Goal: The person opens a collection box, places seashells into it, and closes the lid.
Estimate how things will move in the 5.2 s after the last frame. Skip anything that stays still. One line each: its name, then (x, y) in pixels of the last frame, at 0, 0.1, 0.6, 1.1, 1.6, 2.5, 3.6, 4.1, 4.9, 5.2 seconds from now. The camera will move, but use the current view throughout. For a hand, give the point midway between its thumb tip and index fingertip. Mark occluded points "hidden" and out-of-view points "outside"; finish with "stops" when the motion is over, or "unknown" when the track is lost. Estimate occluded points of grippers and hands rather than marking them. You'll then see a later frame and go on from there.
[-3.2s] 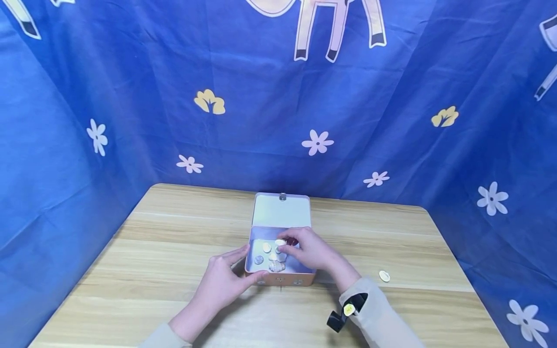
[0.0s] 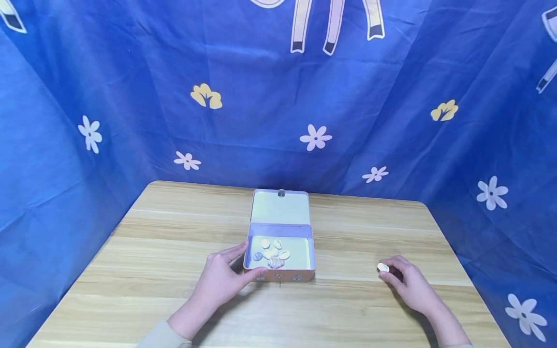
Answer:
small white seashell: (383, 267) (383, 264) (373, 244) (355, 232) (336, 227) (298, 231) (278, 253) stops
left hand: (242, 256) (242, 256) (242, 257) (241, 257) (241, 257) (241, 257) (241, 257) (240, 255) (230, 216) (232, 209)
right hand: (366, 271) (366, 267) (356, 246) (338, 235) (319, 229) (279, 236) (265, 243) (267, 242) (290, 219) (295, 214)

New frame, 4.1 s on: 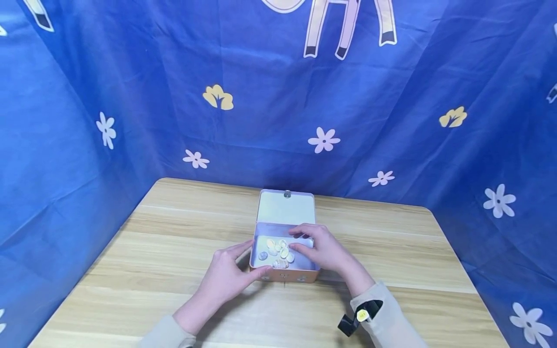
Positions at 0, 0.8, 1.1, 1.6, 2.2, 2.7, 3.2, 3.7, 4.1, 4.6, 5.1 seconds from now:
left hand: (247, 254) (237, 215) (240, 208) (244, 206) (247, 207) (249, 204) (249, 200) (250, 199) (250, 199) (250, 200) (251, 204)
right hand: (274, 242) (297, 220) (302, 215) (302, 213) (298, 216) (299, 216) (300, 214) (302, 214) (302, 212) (303, 215) (303, 217)

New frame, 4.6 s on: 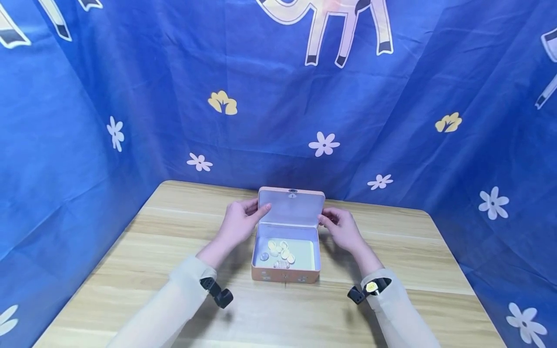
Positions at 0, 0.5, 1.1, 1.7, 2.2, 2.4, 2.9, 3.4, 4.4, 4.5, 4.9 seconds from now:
hinged lid of pink tin box: (291, 207) (291, 209) (292, 213) (291, 217) (292, 221) (291, 223) (292, 228) (290, 231) (289, 243) stops
left hand: (253, 202) (254, 206) (256, 209) (253, 212) (251, 216) (251, 218) (250, 224) (250, 230) (249, 253) stops
right hand: (304, 216) (304, 219) (307, 224) (308, 229) (303, 243) (296, 246) (279, 247) (274, 254) (271, 279) stops

